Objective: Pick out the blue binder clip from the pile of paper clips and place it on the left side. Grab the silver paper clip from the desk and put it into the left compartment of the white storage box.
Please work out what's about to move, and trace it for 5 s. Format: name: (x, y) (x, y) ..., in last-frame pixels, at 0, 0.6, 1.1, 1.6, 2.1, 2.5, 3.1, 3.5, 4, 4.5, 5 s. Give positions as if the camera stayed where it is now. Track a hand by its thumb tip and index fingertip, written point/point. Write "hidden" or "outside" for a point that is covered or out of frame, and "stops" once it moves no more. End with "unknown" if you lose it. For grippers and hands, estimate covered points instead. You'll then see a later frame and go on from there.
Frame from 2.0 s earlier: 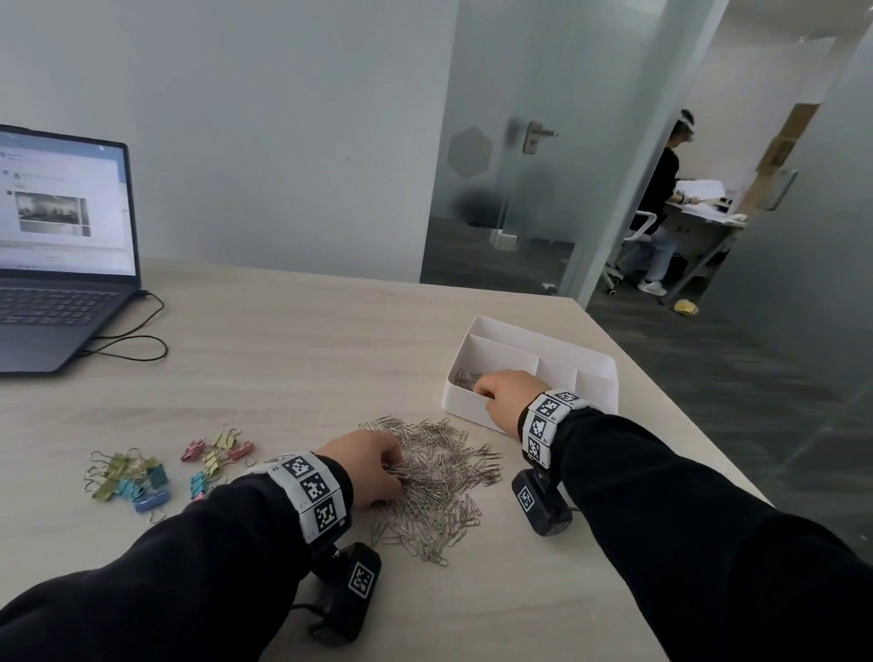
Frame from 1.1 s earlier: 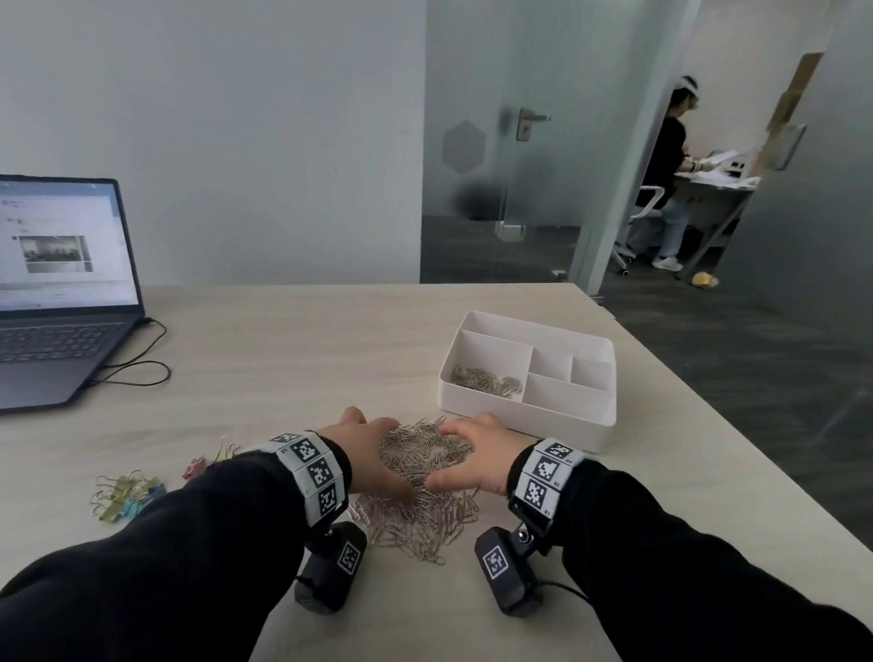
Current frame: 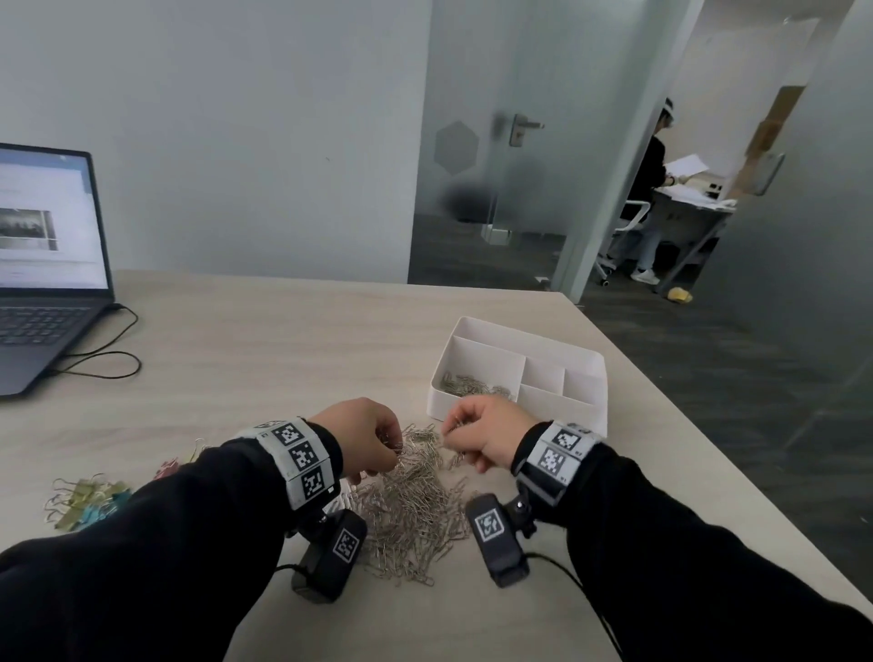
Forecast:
pile of silver paper clips: (409, 498) (413, 509) (413, 509) (413, 509) (413, 509) (405, 509) (405, 506) (404, 515) stops
left hand: (387, 457)/(396, 455) (377, 448)/(386, 446) (465, 364)/(471, 363) (485, 371)/(483, 362) (390, 488)/(357, 420) (384, 567)/(396, 451) (397, 496)/(401, 467) (381, 492)/(394, 478) (384, 487)/(395, 475) (386, 491)/(392, 478) (451, 404)/(456, 398)
right hand: (448, 448)/(447, 439) (468, 387)/(463, 380) (508, 422)/(503, 408) (507, 438)/(495, 407) (484, 438)/(489, 397) (439, 569)/(433, 465) (420, 504)/(412, 482) (429, 497)/(421, 488) (470, 363)/(466, 358) (480, 372)/(477, 366) (507, 398)/(512, 401)

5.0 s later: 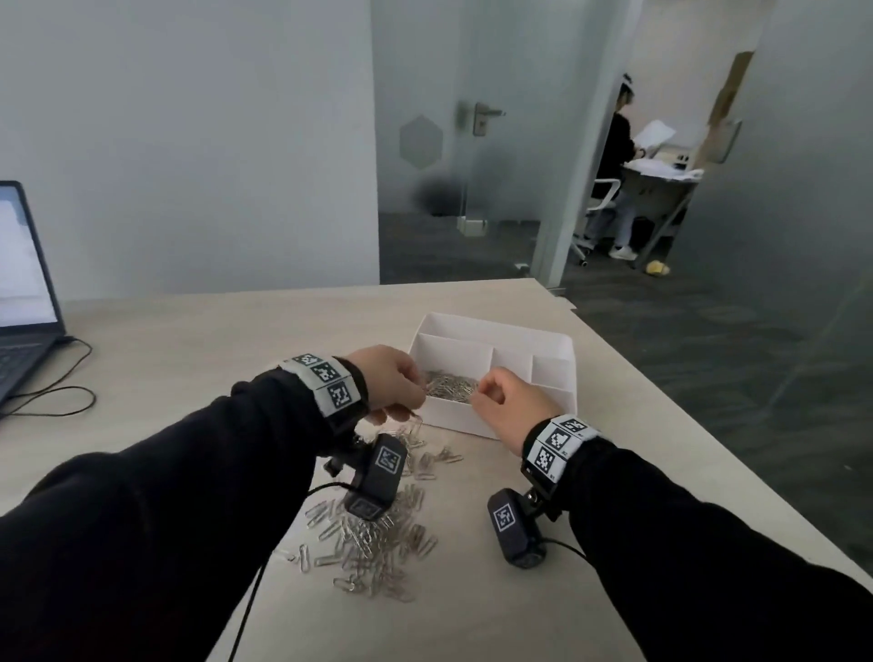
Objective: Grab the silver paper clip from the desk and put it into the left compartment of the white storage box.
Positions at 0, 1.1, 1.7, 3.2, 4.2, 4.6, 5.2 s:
pile of silver paper clips: (375, 532) (375, 532) (375, 532) (393, 519) stops
left hand: (414, 404)/(418, 397) (342, 441)/(344, 414) (321, 465)/(334, 441) (388, 542)/(391, 498) (371, 484)/(380, 478) (379, 472)/(386, 464) (441, 369)/(439, 359)
right hand: (473, 392)/(479, 393) (436, 420)/(437, 416) (409, 444)/(397, 431) (399, 533)/(403, 482) (435, 463)/(430, 458) (445, 373)/(443, 369) (472, 390)/(459, 376)

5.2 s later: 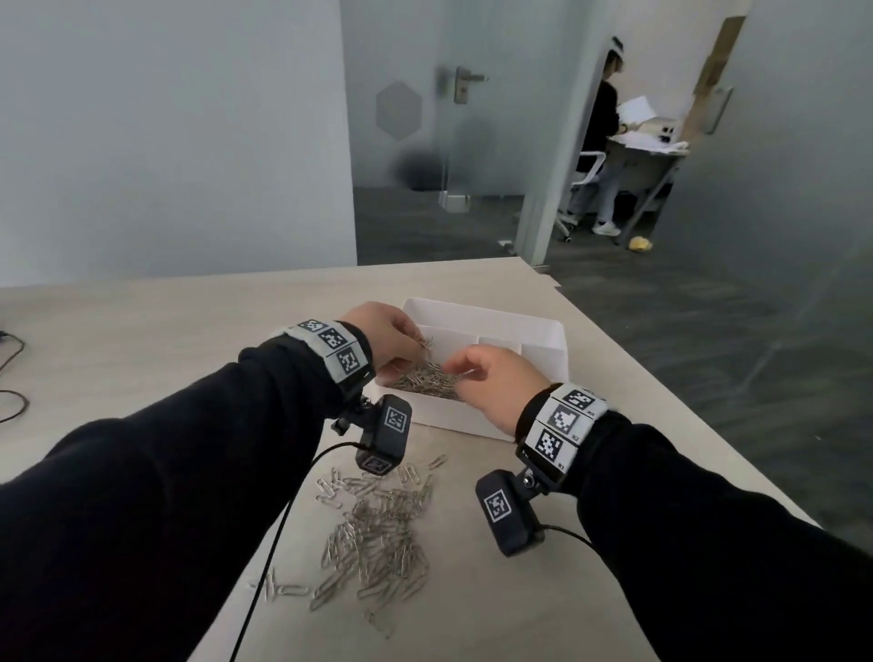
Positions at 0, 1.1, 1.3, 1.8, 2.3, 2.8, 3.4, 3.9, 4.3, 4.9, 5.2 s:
white storage box: (477, 364) (451, 363) (416, 366) (403, 369) stops
pile of silver paper clips: (371, 539) (382, 536) (385, 545) (370, 543) (370, 543) (350, 532) (374, 507) (370, 497) (365, 488) (349, 379) (360, 509)
left hand: (421, 363)/(418, 352) (364, 493)/(376, 462) (357, 531)/(388, 492) (286, 612)/(297, 505) (302, 546)/(308, 528) (315, 568)/(319, 578) (332, 564)/(315, 477) (354, 523)/(348, 512) (349, 508)/(354, 499) (346, 382)/(341, 373) (340, 379)/(342, 361)
right hand: (455, 386)/(440, 370) (452, 413)/(452, 417) (417, 418)/(418, 422) (422, 440)/(410, 447) (400, 514)/(380, 495) (354, 568)/(358, 591) (402, 565)/(415, 463) (372, 526)/(365, 494) (373, 511)/(361, 499) (359, 387)/(360, 375) (349, 378)/(341, 365)

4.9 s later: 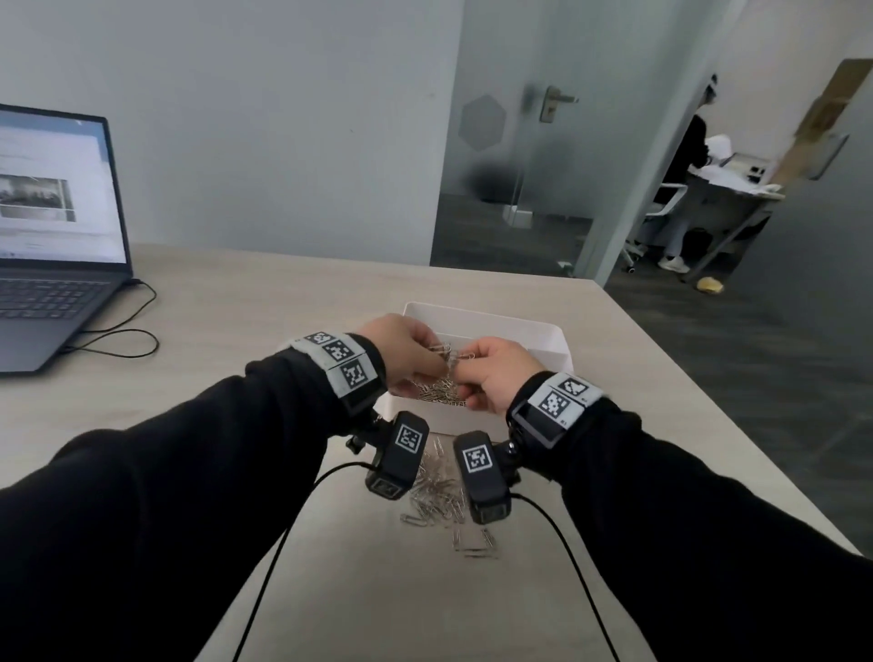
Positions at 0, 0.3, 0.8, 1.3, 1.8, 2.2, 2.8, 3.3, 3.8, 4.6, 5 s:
pile of silver paper clips: (445, 371) (441, 493) (441, 493) (449, 511) (448, 499) (449, 512) (449, 495) (446, 489) (445, 507) (445, 507) (449, 514)
left hand: (443, 373)/(440, 364) (437, 369)/(439, 354) (416, 437)/(438, 431) (417, 486)/(455, 478) (413, 472)/(426, 463) (417, 512)/(421, 456) (436, 517)/(442, 485) (433, 490)/(440, 483) (427, 421)/(427, 412) (421, 490)/(419, 451) (432, 532)/(446, 495)
right hand: (453, 380)/(456, 369) (446, 370)/(441, 356) (489, 450)/(469, 451) (491, 496)/(447, 486) (469, 478)/(459, 446) (473, 518)/(454, 471) (454, 516)/(452, 488) (456, 500)/(450, 484) (473, 420)/(476, 416) (489, 524)/(495, 503) (475, 539)/(464, 528)

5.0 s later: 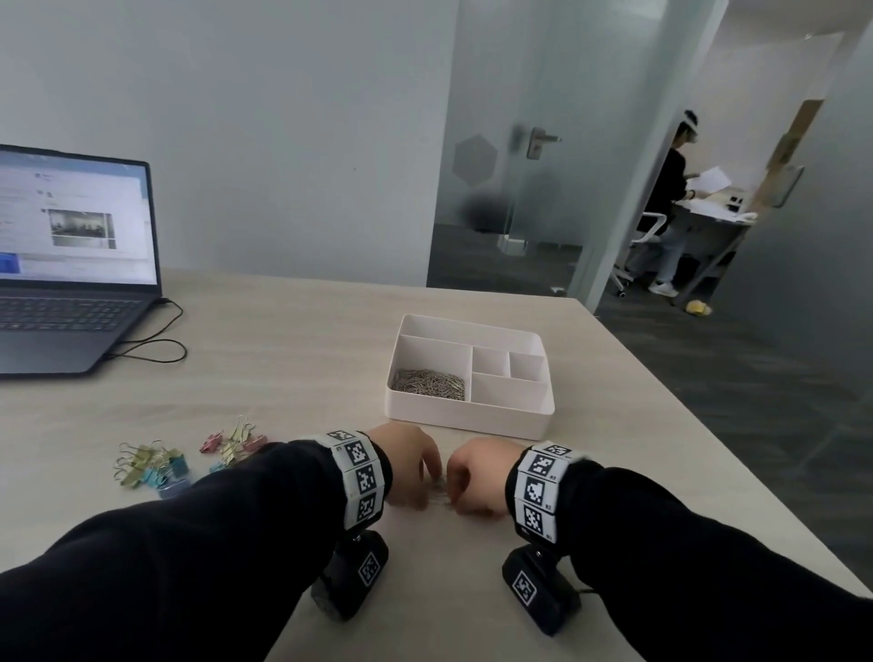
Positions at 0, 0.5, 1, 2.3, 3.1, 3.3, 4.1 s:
pile of silver paper clips: (441, 489) (444, 485) (444, 478) (439, 375) hidden hidden hidden
left hand: (425, 500)/(438, 473) (429, 505)/(426, 469) (432, 487)/(428, 485) (435, 362)/(428, 355) (423, 497)/(421, 483) (426, 501)/(424, 480) (427, 497)/(416, 485)
right hand: (462, 505)/(453, 498) (452, 506)/(450, 464) (454, 489)/(445, 474) (450, 369)/(450, 364) (470, 493)/(463, 492) (460, 498)/(456, 489) (454, 507)/(454, 502)

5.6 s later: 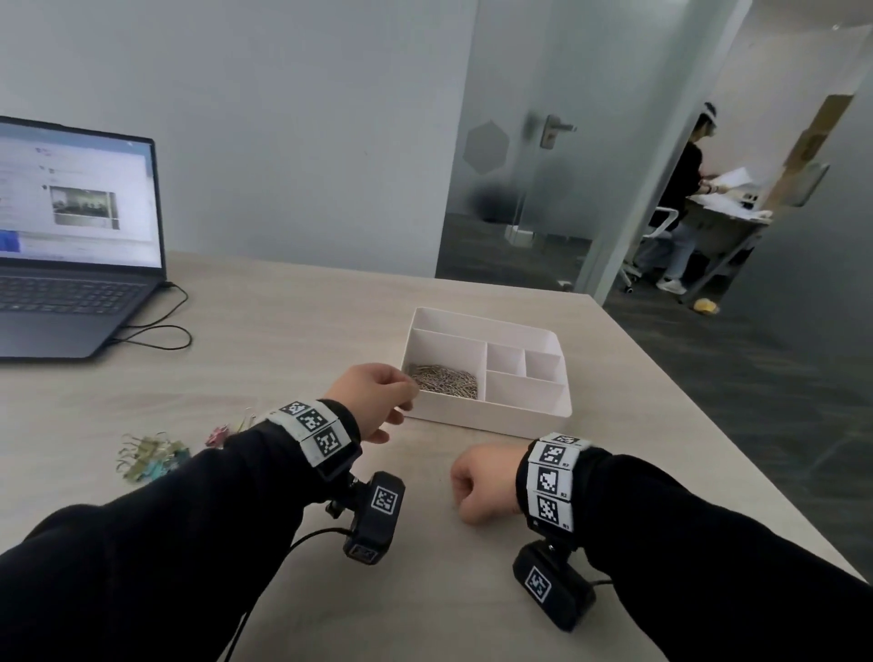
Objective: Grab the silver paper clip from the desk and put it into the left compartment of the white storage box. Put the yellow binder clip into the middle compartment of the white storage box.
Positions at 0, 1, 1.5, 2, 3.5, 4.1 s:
bunch of colored binder clips: (161, 455) (161, 455) (237, 473) (372, 513) (383, 512) (383, 512)
yellow binder clip: hidden hidden hidden hidden (405, 469) (395, 450)
left hand: (415, 384)/(416, 389) (144, 409)/(164, 401) (281, 458)/(277, 414) (420, 462)/(428, 451) (381, 464)/(392, 458) (397, 458)/(398, 441)
right hand: (462, 510)/(462, 506) (325, 443)/(327, 446) (366, 430)/(360, 436) (448, 452)/(441, 459) (434, 468)/(428, 466) (418, 455)/(403, 436)

